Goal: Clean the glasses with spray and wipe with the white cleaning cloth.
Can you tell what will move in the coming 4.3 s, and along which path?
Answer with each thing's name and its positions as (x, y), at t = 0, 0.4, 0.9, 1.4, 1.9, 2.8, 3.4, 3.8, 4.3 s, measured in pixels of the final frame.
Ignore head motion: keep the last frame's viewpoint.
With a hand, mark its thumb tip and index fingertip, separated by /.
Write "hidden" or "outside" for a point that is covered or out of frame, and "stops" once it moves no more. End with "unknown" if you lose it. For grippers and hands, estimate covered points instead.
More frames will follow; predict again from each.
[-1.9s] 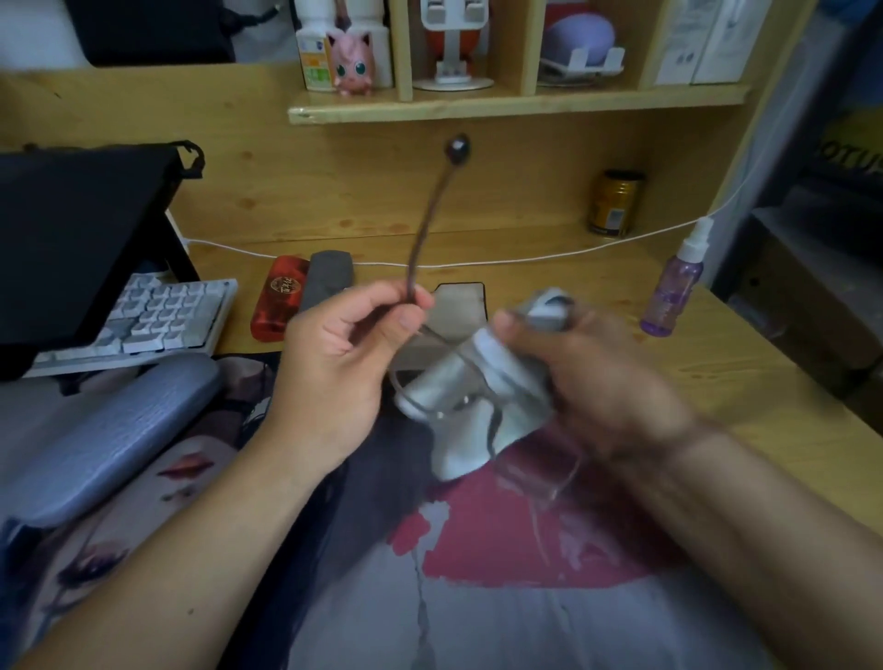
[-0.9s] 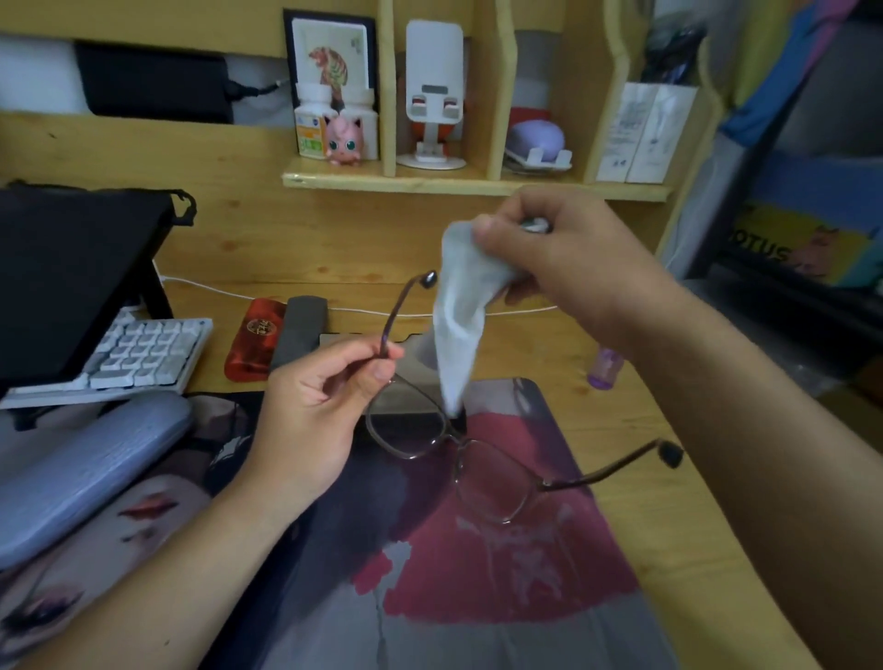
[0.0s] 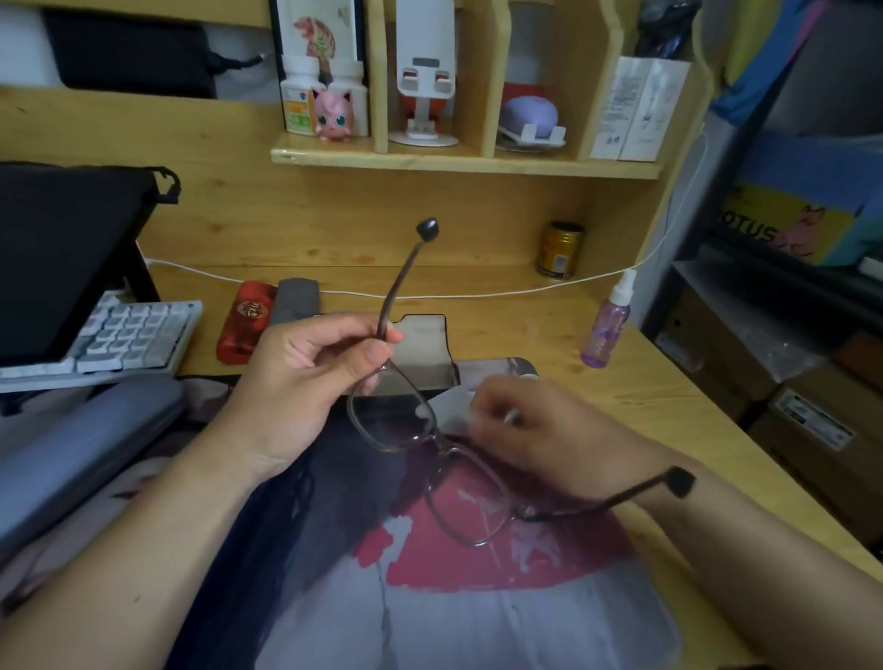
gray plastic-framed glasses: (440, 442) (426, 402) (410, 391) (407, 397) (395, 395) (396, 384) (419, 408) (441, 428) (440, 523)
white cleaning cloth: (462, 410) (490, 460) (465, 502) (458, 520) (441, 508) (431, 487) (450, 513) (452, 432) (424, 498)
left hand: (391, 351)/(401, 335) (372, 311)/(385, 299) (341, 294)/(351, 281) (350, 304)/(366, 291) (335, 296)/(351, 282) (324, 291)/(342, 284) (365, 317)/(385, 317) (394, 330)/(405, 332) (444, 382)/(457, 382)
right hand: (464, 424)/(481, 432) (494, 373)/(473, 408) (416, 465)/(406, 456) (401, 426)/(418, 448) (429, 487)/(386, 461) (417, 400)/(398, 410) (413, 464)/(404, 436) (448, 361)/(422, 372) (399, 489)/(374, 451)

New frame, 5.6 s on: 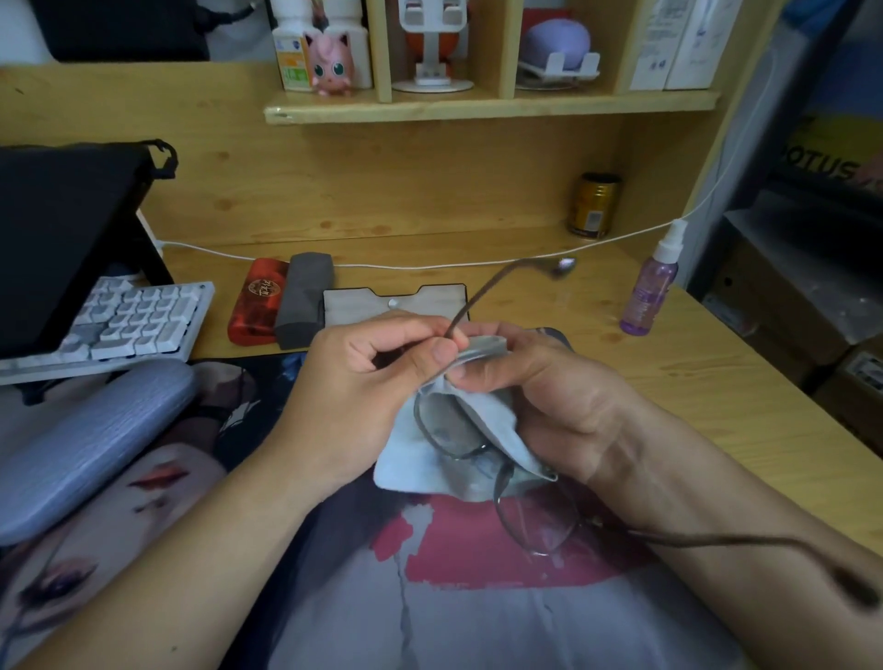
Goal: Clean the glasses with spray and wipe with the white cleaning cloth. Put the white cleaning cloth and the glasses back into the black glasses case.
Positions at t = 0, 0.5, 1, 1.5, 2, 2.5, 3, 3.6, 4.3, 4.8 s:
gray plastic-framed glasses: (499, 460) (483, 481) (498, 509) (474, 467) (500, 490) (446, 363) (395, 308) (455, 315) (446, 351) (370, 422)
white cleaning cloth: (453, 435) (477, 471) (451, 460) (480, 446) (450, 464) (544, 426) stops
left hand: (450, 341)/(463, 333) (449, 348)/(464, 347) (463, 349)/(480, 355) (438, 337)/(454, 341) (464, 338)/(480, 337) (350, 276)/(365, 260) (275, 261)/(288, 246) (349, 289)/(346, 242) (369, 310)/(383, 298) (227, 220)/(306, 269)
right hand: (434, 390)/(425, 347) (459, 455)/(407, 408) (417, 438)/(397, 390) (454, 429)/(426, 377) (417, 419)/(402, 367) (510, 361)/(523, 349) (506, 292)/(495, 250) (555, 256)/(564, 194) (509, 337)/(483, 321) (428, 440)/(426, 448)

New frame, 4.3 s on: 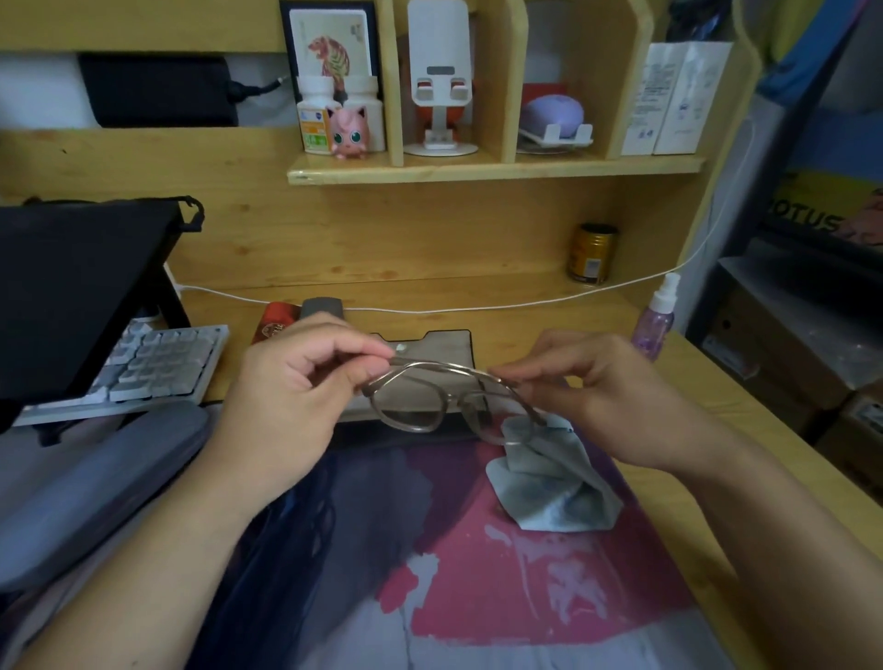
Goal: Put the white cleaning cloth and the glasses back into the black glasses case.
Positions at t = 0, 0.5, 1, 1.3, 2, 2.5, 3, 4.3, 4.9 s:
gray plastic-framed glasses: (453, 398) (378, 467) (393, 540) stops
white cleaning cloth: (552, 479) (552, 479) (552, 479) (556, 474) (410, 358) (386, 424) (395, 383) (420, 410) (424, 370)
left hand: (380, 360)/(394, 350) (257, 282)/(322, 321) (357, 350)/(369, 381) (396, 374)/(410, 399) (358, 318)/(422, 355) (387, 392)/(384, 383) (374, 401)/(365, 387) (359, 357)/(349, 319) (339, 346)/(333, 265)
right hand: (513, 386)/(488, 370) (434, 488)/(433, 496) (496, 447)/(499, 431) (523, 412)/(539, 418) (460, 164)/(442, 185) (452, 310)/(443, 328) (423, 267)/(432, 293) (487, 328)/(462, 361) (519, 350)/(508, 358)

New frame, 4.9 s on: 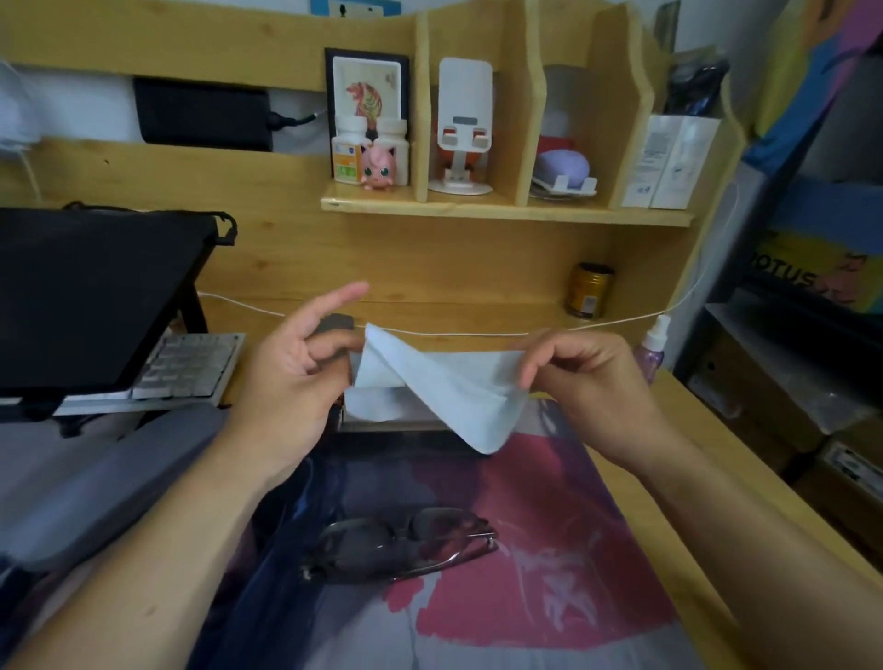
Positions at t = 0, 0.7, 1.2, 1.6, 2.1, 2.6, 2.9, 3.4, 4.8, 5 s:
white cleaning cloth: (439, 387) (443, 408) (429, 398) (430, 410) (437, 415) (440, 379) (420, 373) (411, 416) (401, 441) (401, 441)
left hand: (363, 360)/(367, 288) (381, 378)/(396, 368) (363, 363)/(374, 348) (365, 367)/(378, 353) (381, 377)/(390, 369) (371, 374)/(346, 303) (350, 360)/(370, 328) (349, 391)/(378, 404) (397, 425)/(352, 449) (383, 437)/(343, 456)
right hand: (526, 374)/(518, 381) (510, 372)/(498, 368) (510, 362)/(505, 351) (497, 370)/(497, 375) (507, 387)/(500, 377) (500, 385)/(527, 296) (498, 373)/(482, 367) (469, 405)/(454, 418) (415, 521)/(425, 517) (431, 549)/(441, 533)

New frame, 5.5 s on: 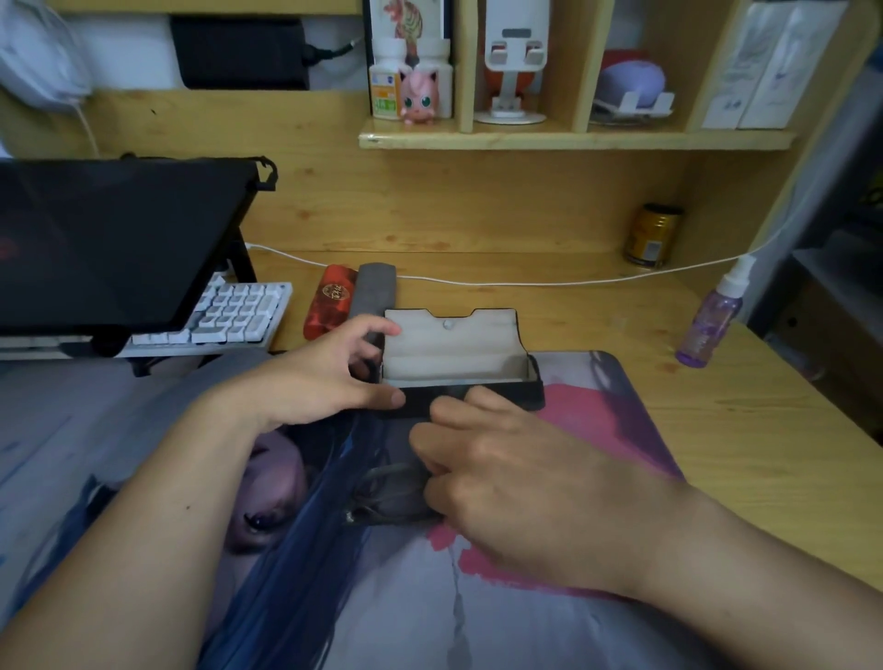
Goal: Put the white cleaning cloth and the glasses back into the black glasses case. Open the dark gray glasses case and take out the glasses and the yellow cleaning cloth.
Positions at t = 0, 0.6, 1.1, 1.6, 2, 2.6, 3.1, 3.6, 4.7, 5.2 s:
gray plastic-framed glasses: (400, 495) (448, 336) (447, 379) (457, 378) (452, 380) hidden hidden hidden hidden hidden
black glasses case: (455, 366) (450, 369) (461, 368) (466, 366) (466, 365) (476, 390) (473, 395) (379, 479) (258, 427) (258, 427)
light blue glasses case: (179, 416) (179, 416) (179, 416) (179, 416) (179, 416) (179, 416) (179, 416) (187, 428) (237, 388) (237, 388)
dark gray glasses case: (373, 294) (373, 294) (373, 294) (373, 294) (373, 294) (373, 294) (373, 294) (373, 294) (397, 278) (504, 280)
left hand: (408, 403)/(408, 335) (407, 411)/(386, 290) (407, 409)/(391, 287) (408, 412)/(402, 284) (410, 413)/(409, 284) (415, 308)/(436, 339) (486, 414)/(471, 346) (176, 484)/(194, 399) (419, 315)/(389, 300) (479, 320)/(481, 279)
right hand: (452, 504)/(463, 523) (472, 318)/(476, 330) (479, 360)/(482, 379) (486, 373)/(464, 368) (481, 370)/(482, 374) (577, 277)/(538, 313) (481, 385)/(467, 351) (357, 448)/(375, 391) (549, 352)/(532, 352) (575, 314)/(558, 303)

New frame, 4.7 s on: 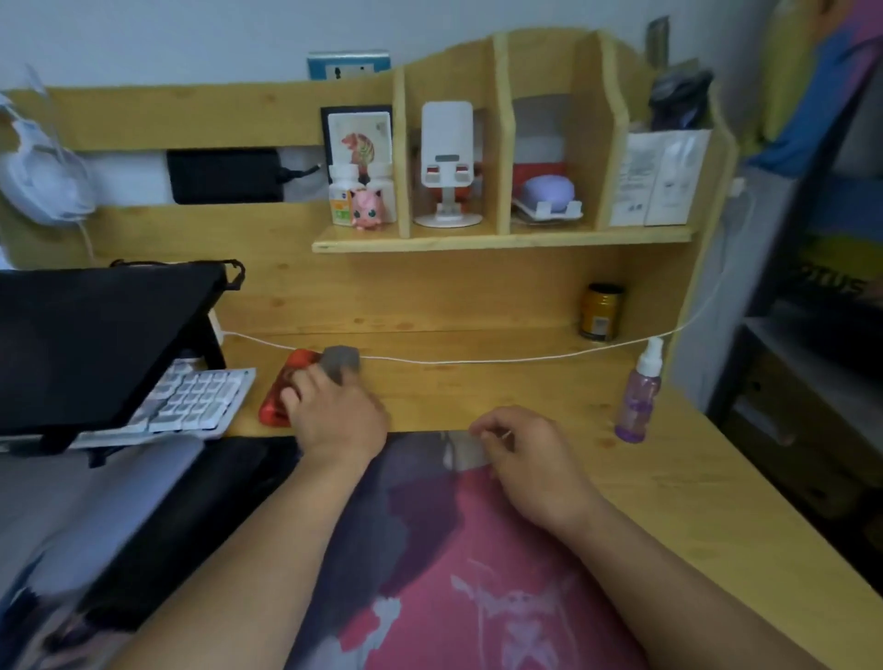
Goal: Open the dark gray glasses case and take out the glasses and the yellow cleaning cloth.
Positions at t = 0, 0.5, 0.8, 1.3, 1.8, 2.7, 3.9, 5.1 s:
dark gray glasses case: (339, 366) (425, 370) (468, 471) (471, 471) (485, 465) (470, 455) (456, 449) (425, 409)
thin metal-framed glasses: hidden hidden hidden hidden (482, 469) (479, 384) (433, 559) (433, 559)
yellow cleaning cloth: hidden hidden hidden hidden (465, 466) (465, 466) (454, 457) (521, 397)
left hand: (371, 396)/(345, 382) (420, 401)/(420, 363) (458, 505)/(462, 413) (451, 489)/(420, 376) (451, 481)/(438, 407) (438, 479)/(424, 404) (405, 473)/(400, 430) (395, 429)/(352, 362)
right hand: (484, 432)/(467, 433) (502, 396)/(486, 386) (474, 469)/(466, 437) (488, 450)/(481, 437) (543, 389)/(538, 385) (528, 386)/(527, 391) (507, 430)/(501, 434) (551, 366)/(541, 356)

